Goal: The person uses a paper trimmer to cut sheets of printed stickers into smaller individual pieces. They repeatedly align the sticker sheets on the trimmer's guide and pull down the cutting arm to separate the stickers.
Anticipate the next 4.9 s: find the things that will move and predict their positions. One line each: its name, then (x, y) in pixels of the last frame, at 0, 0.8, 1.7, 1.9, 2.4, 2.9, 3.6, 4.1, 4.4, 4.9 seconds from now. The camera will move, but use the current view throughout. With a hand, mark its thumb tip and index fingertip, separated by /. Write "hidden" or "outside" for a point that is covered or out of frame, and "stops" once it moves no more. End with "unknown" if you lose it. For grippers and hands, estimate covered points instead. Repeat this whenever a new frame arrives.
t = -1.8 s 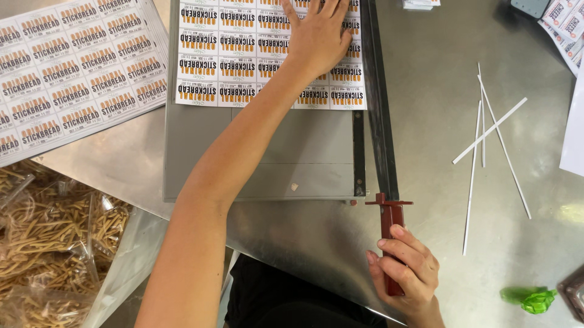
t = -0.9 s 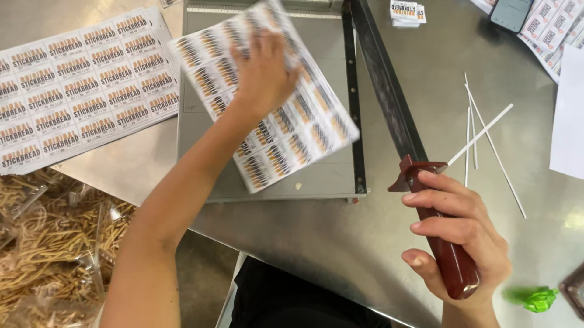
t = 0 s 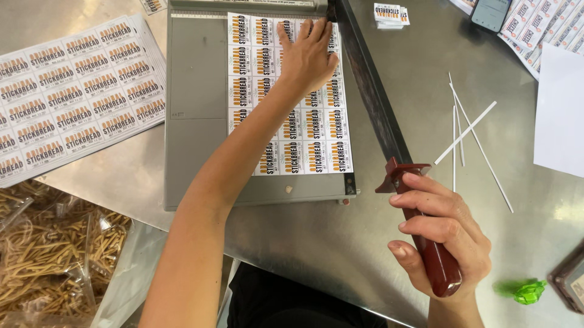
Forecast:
paper trimmer cutting arm with red handle: (394, 146) (394, 144) (376, 160) (375, 161) (383, 151) (376, 158) (373, 163) (372, 164) (370, 165) (368, 168)
right hand: (387, 235)/(407, 224) (382, 233)/(406, 221) (360, 240)/(378, 241) (359, 238)/(378, 240) (376, 227)/(395, 228) (365, 233)/(382, 238) (359, 239)/(378, 245) (359, 241)/(377, 247) (358, 242)/(376, 248) (355, 245)/(373, 249)

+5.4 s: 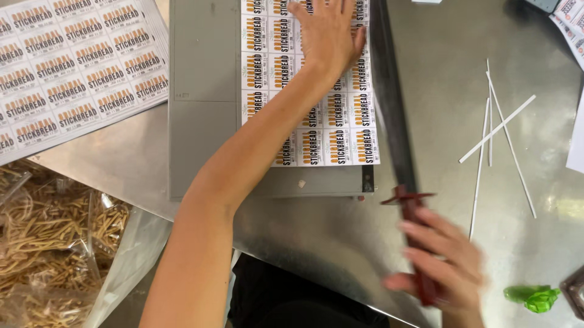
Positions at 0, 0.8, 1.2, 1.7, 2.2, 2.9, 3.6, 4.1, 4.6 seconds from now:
paper trimmer cutting arm with red handle: (402, 164) (431, 140) (431, 140) (489, 63) (454, 113) (453, 125) (437, 133) (414, 151) (401, 156)
sheet of orange and black Stickbread stickers: (307, 75) (244, 53) (281, 56) (290, 56) (305, 35) stops
left hand: (360, 27)/outside (300, 63)/(283, 27) (336, 54)/(329, 17) (350, 58)/(340, 6) (353, 19)/outside stops
right hand: (383, 275)/(410, 250) (383, 76)/(387, 70) (425, 194)/(491, 159) outside (523, 263)/(529, 256) (494, 271)/(504, 263) (464, 279)/(472, 270) (412, 272)/(425, 268) (389, 265)/(403, 269)

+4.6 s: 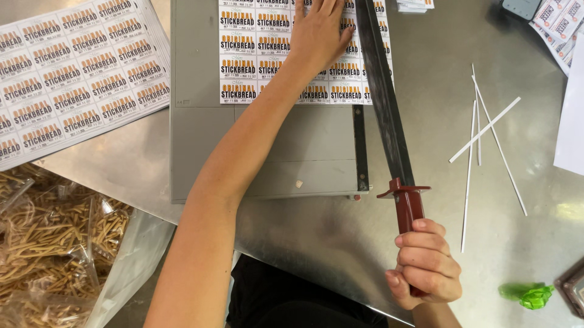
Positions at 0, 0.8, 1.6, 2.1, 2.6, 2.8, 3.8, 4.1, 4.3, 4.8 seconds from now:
paper trimmer cutting arm with red handle: (399, 161) (393, 165) (385, 168) (383, 167) (434, 146) (480, 105) (433, 140) (423, 145) (415, 153) (400, 159)
sheet of orange and black Stickbread stickers: (304, 46) (306, 50) (305, 52) (304, 53) (299, 44) (309, 43) (338, 53) stops
left hand: (351, 29)/outside (351, 32)/outside (350, 33)/outside (350, 34)/outside (341, 20)/outside (332, 26)/outside (352, 36)/outside (350, 35)/outside stops
right hand: (389, 269)/(403, 272) (375, 252)/(392, 260) (364, 249)/(383, 262) (363, 249)/(382, 262) (484, 301)/(471, 257) outside/(563, 241) (462, 259)/(472, 256) (441, 262)/(452, 260) (426, 262)/(439, 261) (392, 259)/(410, 263)

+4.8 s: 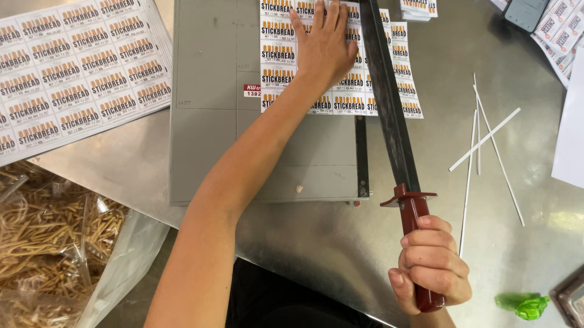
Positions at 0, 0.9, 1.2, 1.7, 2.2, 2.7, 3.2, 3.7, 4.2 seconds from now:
paper trimmer cutting arm with red handle: (403, 168) (391, 169) (389, 171) (385, 172) (385, 172) (466, 130) (469, 126) (458, 133) (440, 141)
sheet of orange and black Stickbread stickers: (337, 57) (339, 59) (339, 61) (339, 61) (339, 61) (340, 53) (365, 55) stops
left hand: (352, 43)/(340, 5) (354, 45)/(343, 5) (353, 47)/(343, 7) (353, 47)/(342, 7) (353, 47)/(342, 8) (346, 30)/outside (348, 28)/outside stops
right hand: (393, 269)/(411, 273) (373, 265)/(389, 274) (366, 264)/(386, 275) (363, 261)/(382, 274) (365, 261)/(381, 271) (548, 304)/(530, 259) (560, 275)/(554, 255) (510, 275)/(522, 266) (471, 273)/(482, 267)

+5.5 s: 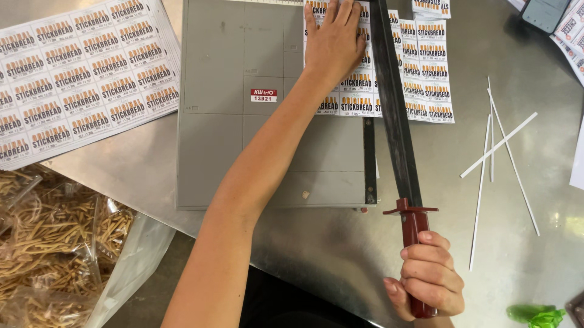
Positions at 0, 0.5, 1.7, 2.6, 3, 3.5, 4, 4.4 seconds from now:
paper trimmer cutting arm with red handle: (406, 177) (399, 178) (459, 147) (481, 137) (475, 140) (457, 152) (423, 166) (413, 170)
sheet of orange and black Stickbread stickers: (376, 64) (379, 62) (378, 54) (414, 57) (412, 58) stops
left hand: (361, 37)/(355, 3) (360, 37)/(355, 2) (354, 23)/outside (352, 38)/outside (352, 38)/outside (354, 44)/(346, 0) (357, 50)/(346, 3) (358, 51)/(346, 3)
right hand: (386, 276)/(405, 284) (377, 272)/(394, 282) (485, 286)/(500, 292) (551, 297)/(563, 283) (534, 294)/(540, 282) (485, 286)/(498, 285) (414, 283)/(433, 284) (394, 277)/(415, 282)

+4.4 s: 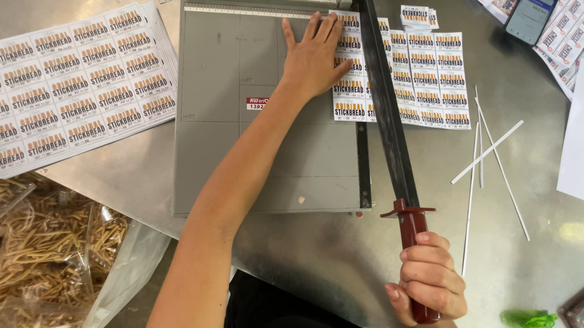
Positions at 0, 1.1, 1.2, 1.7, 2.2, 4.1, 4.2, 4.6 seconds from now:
paper trimmer cutting arm with red handle: (402, 177) (388, 179) (387, 179) (386, 179) (386, 178) (487, 85) (488, 90) (476, 90)
sheet of orange and black Stickbread stickers: (400, 72) (400, 72) (399, 72) (399, 73) (400, 71) hidden outside outside
left hand: (349, 63)/(336, 18) (352, 76)/(336, 17) (351, 96)/(335, 21) (349, 102)/(334, 19) (350, 102)/(335, 18) unknown
right hand: (386, 282)/(406, 287) (368, 274)/(386, 283) (368, 275)/(386, 284) (366, 274)/(383, 281) (367, 272)/(383, 278) outside outside (534, 181)/(559, 208)

